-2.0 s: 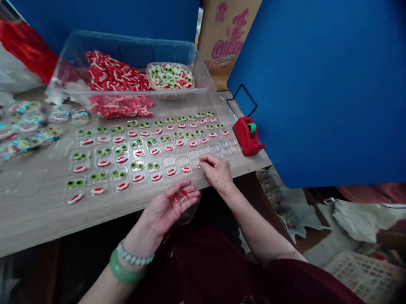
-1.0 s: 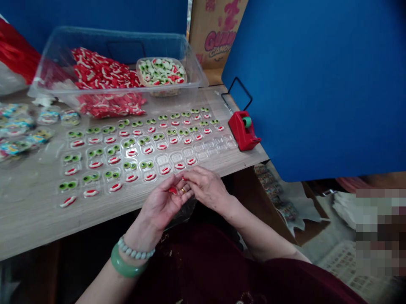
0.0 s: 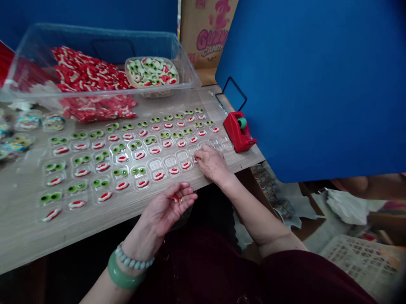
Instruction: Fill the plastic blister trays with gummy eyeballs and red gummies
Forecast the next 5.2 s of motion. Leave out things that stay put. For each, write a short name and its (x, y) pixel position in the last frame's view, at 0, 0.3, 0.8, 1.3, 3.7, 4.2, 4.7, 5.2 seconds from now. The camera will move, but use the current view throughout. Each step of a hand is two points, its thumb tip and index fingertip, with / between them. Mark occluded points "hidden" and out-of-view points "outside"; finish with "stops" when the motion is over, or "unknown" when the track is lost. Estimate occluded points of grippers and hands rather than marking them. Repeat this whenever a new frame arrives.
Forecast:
red and white teeth gummy: (175, 199) (174, 191) (187, 185) (191, 185) (206, 155) stops
handful of eyeball and teeth gummies: hidden hidden hidden hidden (153, 49) (152, 116) (150, 189) (155, 199)
left hand: (181, 185)/(186, 184) (167, 173)/(183, 175) (189, 183)/(187, 183) (198, 186)/(192, 185) (117, 162)/(130, 166) (144, 171)/(150, 165) (147, 175)/(149, 172) unknown
right hand: (198, 156)/(194, 160) (191, 171)/(184, 172) (188, 184)/(186, 183) (197, 182)/(188, 183) (135, 37)/(136, 40) (143, 183)/(136, 185) (157, 181)/(146, 177) (155, 204)/(143, 213)

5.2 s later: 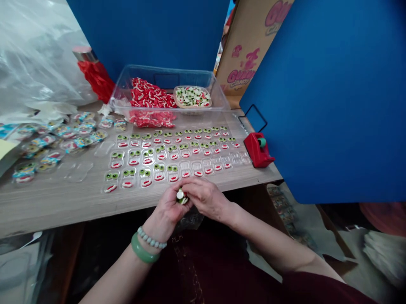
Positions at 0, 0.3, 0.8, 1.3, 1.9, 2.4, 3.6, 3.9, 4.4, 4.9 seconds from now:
handful of eyeball and teeth gummies: (184, 192) (185, 198) (187, 201) (176, 191) (174, 189) (178, 189) (179, 193) (188, 202) (200, 200) (199, 194)
green gummy eyeball: hidden hidden (185, 190) (182, 168) stops
right hand: (188, 193)/(179, 197) (193, 187)/(188, 190) (189, 189)/(188, 194) (185, 164)/(182, 167) (182, 177)/(176, 178) (189, 172)/(188, 177) (186, 177)/(182, 178) (196, 188)/(187, 186) (231, 169)/(226, 169) (240, 163)/(234, 163)

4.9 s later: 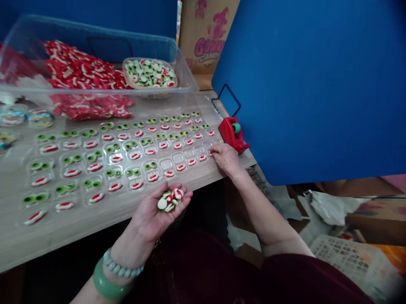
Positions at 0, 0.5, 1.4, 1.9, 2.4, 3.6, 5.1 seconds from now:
handful of eyeball and teeth gummies: (170, 199) (168, 195) (158, 200) (154, 198) (160, 200) (155, 197) (172, 191)
green gummy eyeball: hidden hidden (151, 183) (157, 167) (156, 164) stops
left hand: (169, 186)/(177, 185) (165, 180)/(172, 177) (156, 185)/(160, 182) (146, 180)/(161, 179) (154, 182)/(163, 179) (150, 178)/(160, 176) (163, 176)/(178, 176)
right hand: (215, 153)/(209, 153) (181, 189)/(168, 186) (158, 179)/(154, 180) (161, 163)/(158, 167) (162, 178)/(160, 182) (158, 188)/(154, 195) (176, 159)/(175, 162)

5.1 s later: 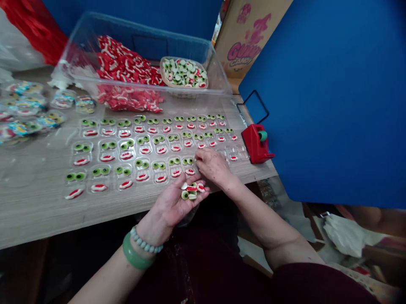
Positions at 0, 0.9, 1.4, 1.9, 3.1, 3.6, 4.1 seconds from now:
handful of eyeball and teeth gummies: (192, 190) (191, 198) (196, 190) (188, 191) (219, 188) (213, 188) (207, 192)
left hand: (185, 174)/(200, 176) (189, 174)/(199, 176) (187, 172)/(202, 174) (183, 171)/(199, 170) (221, 177)/(224, 177) (215, 175)/(215, 175) (216, 180)/(212, 179)
right hand: (199, 159)/(196, 161) (188, 184)/(184, 187) (204, 157)/(201, 160) (192, 186)/(186, 187) (226, 182)/(226, 183) (226, 186)/(227, 187) (213, 191)/(212, 191)

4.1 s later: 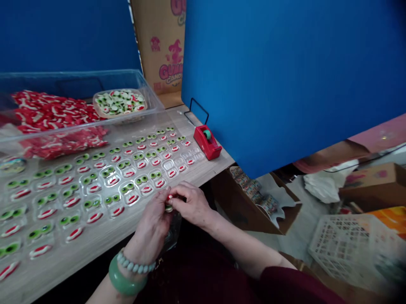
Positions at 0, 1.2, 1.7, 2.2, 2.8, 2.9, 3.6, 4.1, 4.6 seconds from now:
handful of eyeball and teeth gummies: (169, 203) (172, 205) (172, 204) (164, 198) (156, 200) (154, 200) (162, 202) (160, 198) (149, 197)
left hand: (175, 189)/(171, 190) (174, 193)/(171, 194) (175, 191)/(173, 192) (165, 187)/(162, 185) (149, 185)/(154, 185) (148, 186)/(151, 187) (161, 192)/(159, 188) (157, 190)/(157, 187) (146, 184)/(148, 183)
right hand: (171, 201)/(169, 201) (205, 154)/(204, 154) (204, 156)/(201, 154) (168, 190)/(166, 191) (163, 186)/(159, 189) (161, 188)/(155, 191) (169, 186)/(162, 188) (164, 163)/(163, 166) (151, 203)/(148, 208)

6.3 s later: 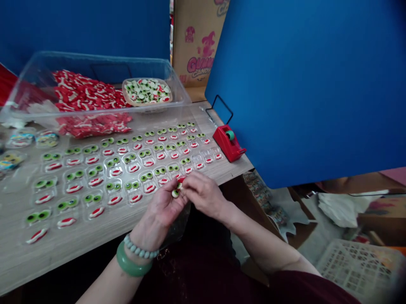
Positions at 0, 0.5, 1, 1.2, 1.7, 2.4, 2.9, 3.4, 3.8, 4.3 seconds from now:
handful of eyeball and teeth gummies: (178, 187) (185, 185) (186, 190) (187, 192) (187, 191) (182, 186) (178, 184) (182, 181) (188, 183) (186, 179)
right hand: (186, 183)/(185, 187) (195, 156)/(193, 159) (179, 190)/(174, 193) (185, 186)/(182, 189) (196, 154)/(198, 156) (196, 161)/(190, 160) (182, 189)/(178, 188) (185, 185)/(183, 188) (209, 151)/(205, 152) (195, 170)/(191, 172)

